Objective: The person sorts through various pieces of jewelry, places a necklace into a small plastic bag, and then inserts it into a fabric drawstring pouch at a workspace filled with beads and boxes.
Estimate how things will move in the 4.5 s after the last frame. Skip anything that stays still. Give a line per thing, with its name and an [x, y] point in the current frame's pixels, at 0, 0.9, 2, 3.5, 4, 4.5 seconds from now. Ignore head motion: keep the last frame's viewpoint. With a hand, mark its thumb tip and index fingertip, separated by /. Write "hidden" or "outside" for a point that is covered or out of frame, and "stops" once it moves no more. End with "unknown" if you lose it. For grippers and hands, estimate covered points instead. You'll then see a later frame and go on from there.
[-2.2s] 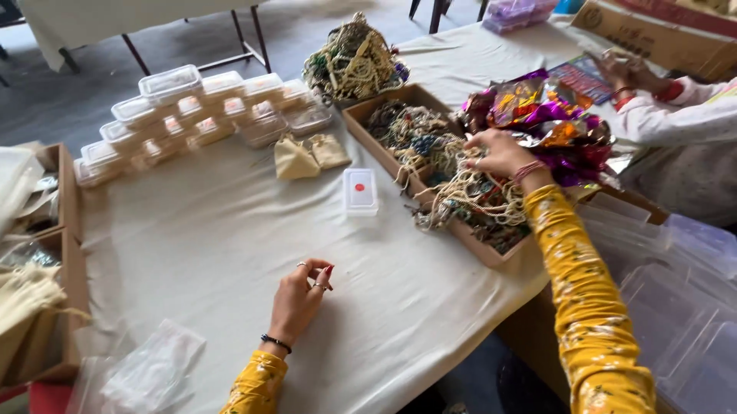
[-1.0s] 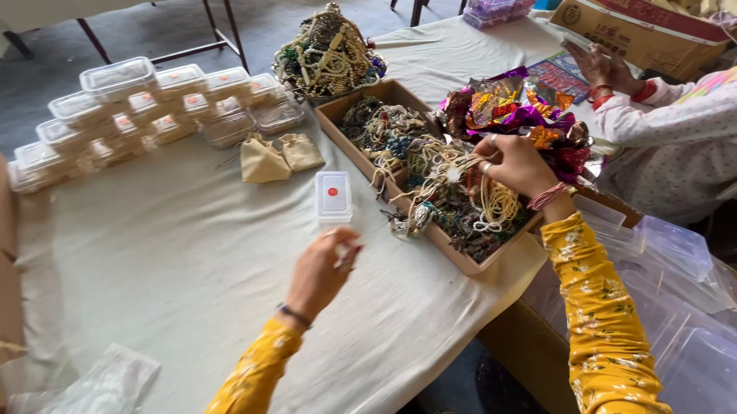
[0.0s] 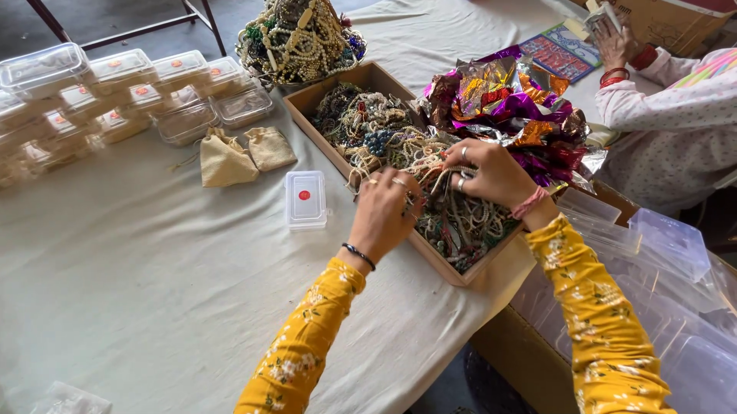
black cord necklace with silver pendant: hidden hidden hidden [317, 257] [333, 282] [305, 330]
tangle of cream and green bead strands: [449, 201] [452, 204] [439, 201] [423, 288] stops
cream bead strand: hidden hidden hidden [375, 281] [393, 262] [436, 192]
left hand: [417, 202]/[415, 191] [416, 239]/[422, 228] [419, 242]/[415, 199] [303, 240]/[323, 240] [311, 268]/[326, 269] [292, 344]/[303, 332]
right hand: [454, 178]/[448, 168] [473, 193]/[464, 172] [461, 245]/[458, 233] [369, 274]/[366, 254] [432, 217]/[425, 214] [437, 173]/[442, 153]

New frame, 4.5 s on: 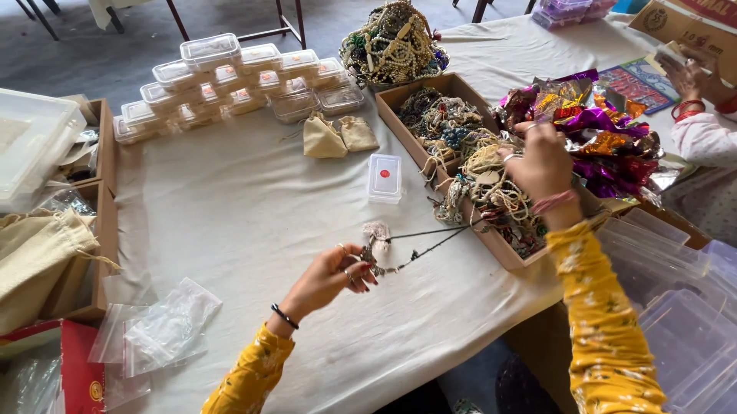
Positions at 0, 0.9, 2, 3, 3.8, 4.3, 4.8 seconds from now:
black cord necklace with silver pendant: [374, 255] [319, 260] [316, 260] [312, 267] [320, 261] [386, 226] [378, 210]
pale pink bead bunch: [378, 239] [474, 132] [486, 154] hidden hidden hidden hidden
red thread cord: hidden [464, 217] [457, 215] [415, 228] [447, 203] [435, 231] [446, 225]
short white bead loop: hidden hidden hidden hidden [438, 215] [418, 240] [401, 232]
thin dark brown cord: hidden hidden hidden hidden [430, 207] [417, 211] [403, 215]
left hand: [364, 262]/[371, 258] [301, 264]/[312, 263] [292, 262]/[298, 266] [406, 226]/[407, 223] [396, 207]/[396, 209] [373, 196]/[376, 197] [352, 188]/[351, 192]
right hand: [500, 144]/[507, 129] [498, 129]/[490, 122] [474, 206]/[470, 200] [425, 226]/[416, 219] [475, 177]/[469, 172] [435, 216]/[432, 198] [409, 217]/[406, 207]

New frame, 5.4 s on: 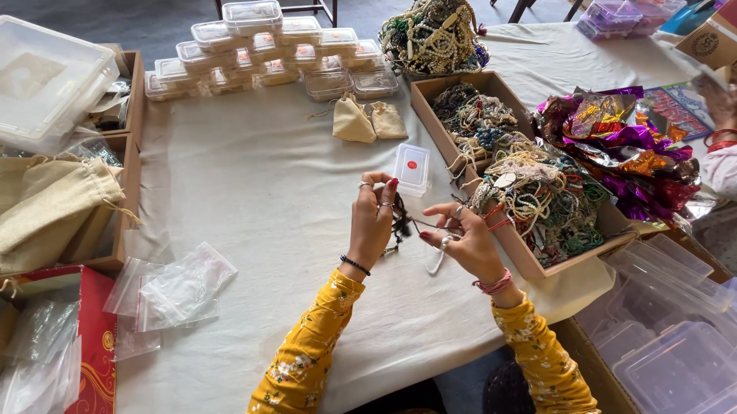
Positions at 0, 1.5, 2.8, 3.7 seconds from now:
black cord necklace with silver pendant: [398, 221] [342, 252] [351, 262] [337, 249]
thin dark brown cord: [432, 225] hidden hidden [453, 226]
left hand: [392, 181]/[390, 183] [342, 210]/[321, 212] [349, 222]/[347, 222] [329, 207]/[331, 204]
right hand: [427, 234]/[427, 214] [379, 228]/[379, 222] [373, 239]/[375, 229] [356, 283]/[339, 252]

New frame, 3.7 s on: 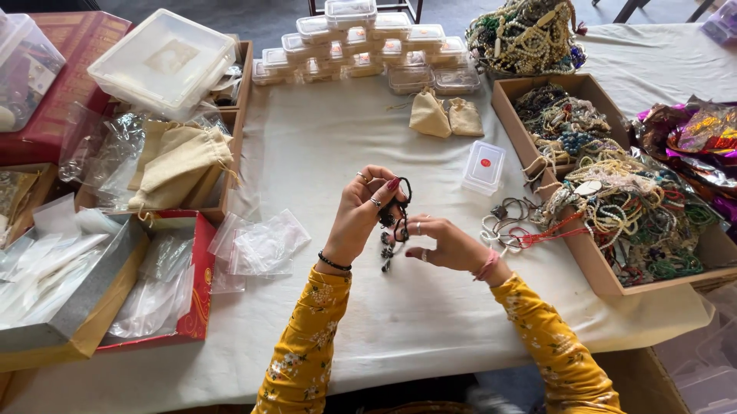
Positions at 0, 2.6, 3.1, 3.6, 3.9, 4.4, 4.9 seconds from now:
black cord necklace with silver pendant: [393, 224] [403, 208] [319, 217] [272, 241] [275, 246] [396, 222] [402, 221]
small clear plastic bag: hidden hidden hidden [245, 259] [257, 251] [374, 206] [381, 211]
right hand: [405, 260]/[394, 228] [414, 195]/[395, 194] [318, 205]/[308, 197] [260, 256]/[262, 251] [276, 251]/[285, 250] [393, 217]/[390, 217] [391, 218]/[393, 222]

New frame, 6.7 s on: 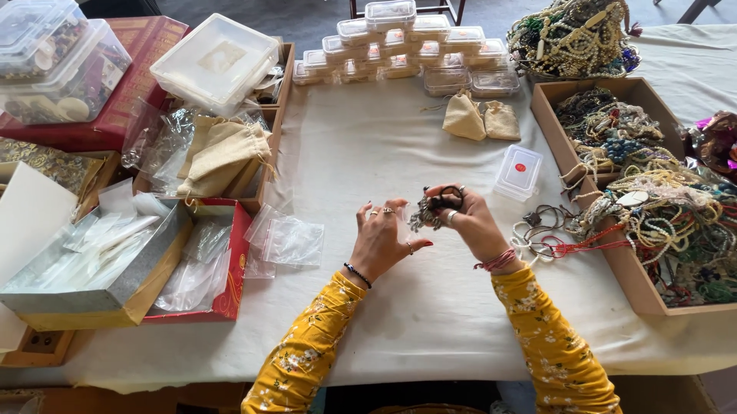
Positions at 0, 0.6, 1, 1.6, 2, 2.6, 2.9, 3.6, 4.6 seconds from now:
black cord necklace with silver pendant: [433, 209] [415, 219] [415, 219] [410, 224] [411, 226] [402, 229] [414, 229] [417, 206] [408, 200]
small clear plastic bag: [403, 223] [405, 230] [403, 232] [398, 240] [390, 256] [401, 255] [401, 257] [396, 217] [397, 207]
left hand: [431, 244]/[402, 201] [426, 240]/[406, 196] [427, 246]/[406, 196] [401, 240]/[395, 199] [398, 218]/[409, 212] [402, 215]/[416, 211] [406, 218]/[422, 221] [414, 223]/[407, 204] [413, 220]/[389, 189]
right hand: [442, 212]/[430, 195] [422, 228]/[412, 221] [426, 229]/[421, 215] [430, 229]/[417, 222] [435, 226]/[425, 213] [420, 232]/[410, 223] [422, 229]/[413, 225] [432, 217]/[428, 203] [422, 203]/[421, 190]

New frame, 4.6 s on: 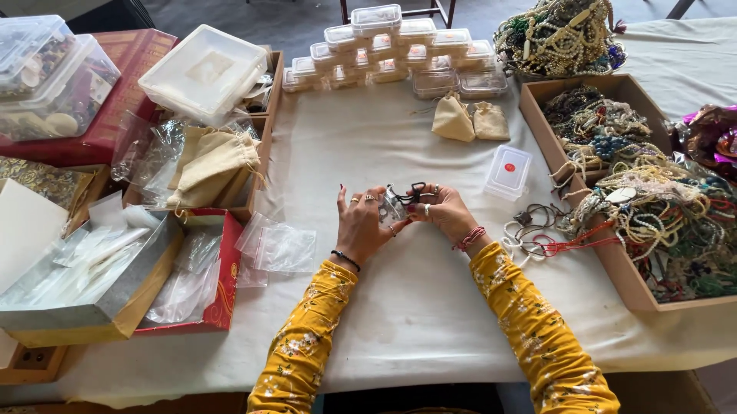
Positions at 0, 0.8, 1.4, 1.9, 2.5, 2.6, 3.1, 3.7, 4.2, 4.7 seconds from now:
black cord necklace with silver pendant: [402, 201] [408, 209] [406, 212] [406, 218] [401, 216] [399, 218] [410, 224] [409, 219] [411, 222] [410, 233]
small clear plastic bag: [390, 208] [392, 215] [395, 218] [397, 220] [396, 220] [394, 220] [407, 227] [407, 223] [406, 227] [397, 243]
left hand: [407, 221]/[383, 191] [407, 229]/[392, 195] [410, 234]/[396, 196] [409, 236]/[401, 197] [411, 241]/[399, 192] [413, 243]/[399, 194] [424, 250]/[419, 196] [427, 243]/[414, 186] [402, 214]/[404, 197] [410, 224]/[417, 208]
right hand: [416, 203]/[414, 191] [417, 231]/[406, 185] [415, 232]/[404, 190] [414, 231]/[399, 201] [411, 215]/[406, 196] [410, 217]/[404, 197] [415, 225]/[407, 204] [411, 219]/[401, 216] [415, 218]/[406, 206] [407, 234]/[397, 218]

